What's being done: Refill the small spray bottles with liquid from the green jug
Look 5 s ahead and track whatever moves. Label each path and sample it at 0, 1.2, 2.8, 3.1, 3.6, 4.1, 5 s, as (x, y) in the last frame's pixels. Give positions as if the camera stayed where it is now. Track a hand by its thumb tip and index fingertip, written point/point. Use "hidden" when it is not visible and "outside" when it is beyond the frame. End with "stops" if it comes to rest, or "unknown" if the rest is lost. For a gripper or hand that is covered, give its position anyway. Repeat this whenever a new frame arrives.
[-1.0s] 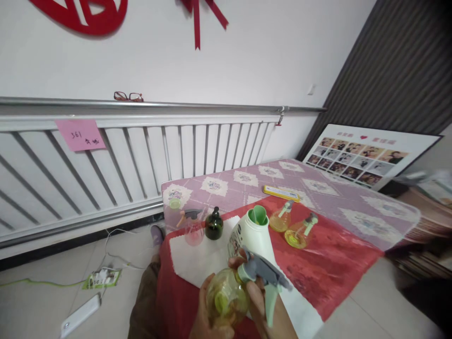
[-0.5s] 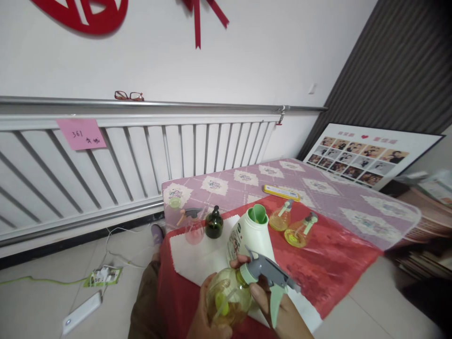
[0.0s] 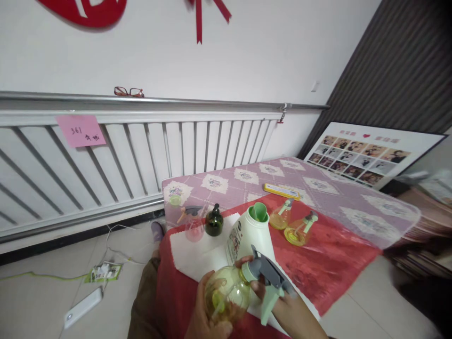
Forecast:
smooth yellow-green spray bottle: (230, 292) (222, 279) (220, 285) (218, 286) (211, 282) (204, 255) hidden
right hand: (249, 281)/(240, 256) (241, 273)/(237, 266) (243, 274)/(237, 253) (242, 273)/(234, 253) (228, 279)/(224, 261) (214, 251)/(208, 242) (219, 273)/(215, 261)

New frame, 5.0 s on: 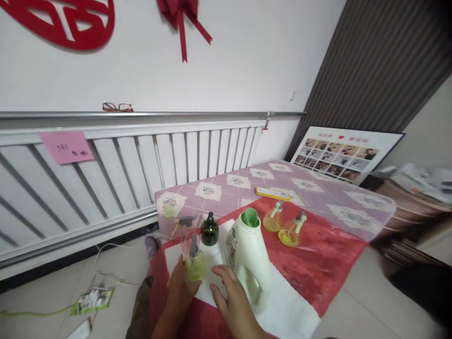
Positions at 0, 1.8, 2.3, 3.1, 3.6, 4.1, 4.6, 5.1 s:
ribbed yellow bottle: (290, 234) (294, 240) (306, 236) (241, 299) (227, 300) (226, 307) stops
grey and green spray head: (300, 220) (304, 223) (326, 229) (257, 284) (233, 285) stops
right hand: (217, 285)/(212, 272) (302, 226)/(304, 222) (315, 224)/(316, 221) (248, 289)/(241, 272) (233, 293)/(233, 276) (228, 293)/(229, 276) (227, 292)/(227, 278) (225, 294)/(233, 284)

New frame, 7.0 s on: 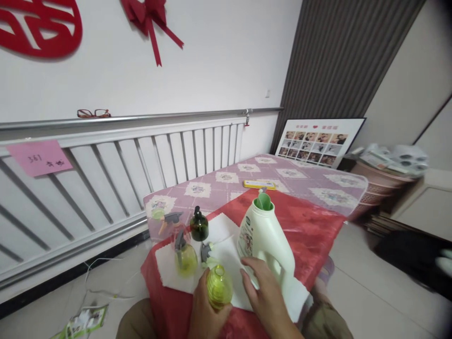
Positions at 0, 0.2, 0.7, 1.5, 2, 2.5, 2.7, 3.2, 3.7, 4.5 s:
ribbed yellow bottle: (219, 287) (217, 286) (215, 282) (200, 243) (213, 220) (216, 212) (217, 211) (218, 210) (220, 208) (221, 206)
pale green jug: (266, 243) (266, 243) (267, 247) (257, 267) stops
left hand: (221, 303)/(207, 271) (221, 300)/(204, 269) (221, 297)/(202, 269) (205, 259)/(188, 223) (209, 233)/(208, 198) (206, 221)/(214, 192) (206, 220)/(215, 192) (205, 216)/(216, 190) (202, 213)/(218, 188) (201, 211)/(220, 188)
right hand: (246, 269)/(242, 259) (289, 264)/(296, 254) (275, 261)/(274, 252) (267, 286)/(264, 280) (267, 286)/(263, 280) (271, 289)/(266, 281) (273, 290)/(267, 282) (270, 288)/(265, 282) (270, 289)/(266, 284) (268, 289)/(267, 285)

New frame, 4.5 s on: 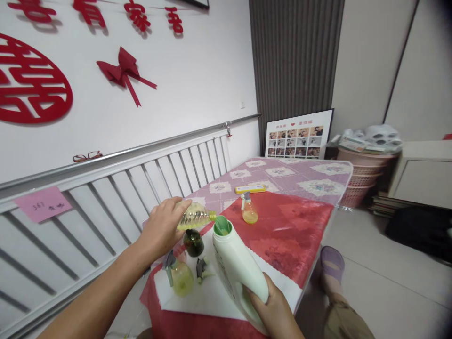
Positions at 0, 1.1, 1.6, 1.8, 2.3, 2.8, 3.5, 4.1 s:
right hand: (250, 289)/(249, 286) (249, 288)/(248, 284) (249, 287)/(248, 283) (250, 286)/(249, 284) (249, 286)/(248, 283) (250, 286)/(247, 282) (249, 285)/(247, 276) (249, 286)/(248, 278)

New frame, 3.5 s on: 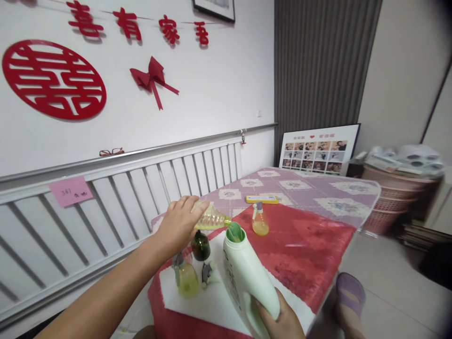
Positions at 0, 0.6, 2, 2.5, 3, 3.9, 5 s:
ribbed yellow bottle: (210, 218) (210, 218) (212, 216) (214, 213) (218, 211) (204, 225) (215, 299)
pale green jug: (249, 280) (249, 280) (249, 284) (248, 283) (249, 283) (246, 282) (241, 257)
left hand: (191, 223)/(208, 205) (190, 221)/(208, 204) (189, 217)/(210, 203) (187, 214)/(213, 201) (194, 211)/(219, 199) (194, 238)/(193, 208) (217, 319)/(205, 285)
right hand: (257, 300)/(256, 290) (257, 300)/(256, 291) (258, 299)/(256, 294) (258, 301)/(257, 296) (257, 301)/(257, 294) (258, 301)/(257, 293) (269, 278)/(276, 273)

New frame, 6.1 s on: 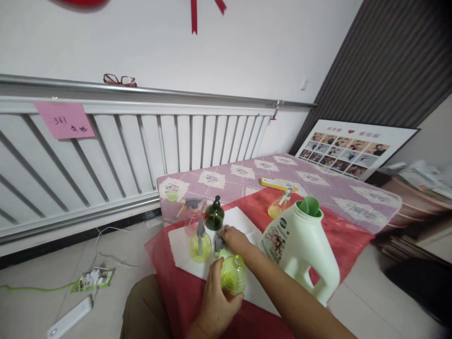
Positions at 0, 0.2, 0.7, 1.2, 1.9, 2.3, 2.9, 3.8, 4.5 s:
grey and green spray head: (220, 243) (224, 237) (265, 204) (282, 212) (258, 236) (248, 253) (253, 259) (250, 262) (250, 261)
right hand: (220, 242)/(219, 234) (224, 238)/(223, 230) (262, 210)/(260, 205) (270, 220)/(267, 213) (254, 241)/(251, 230) (244, 263)/(239, 247) (245, 267)/(240, 253) (242, 270)/(243, 247) (243, 268)/(240, 258)

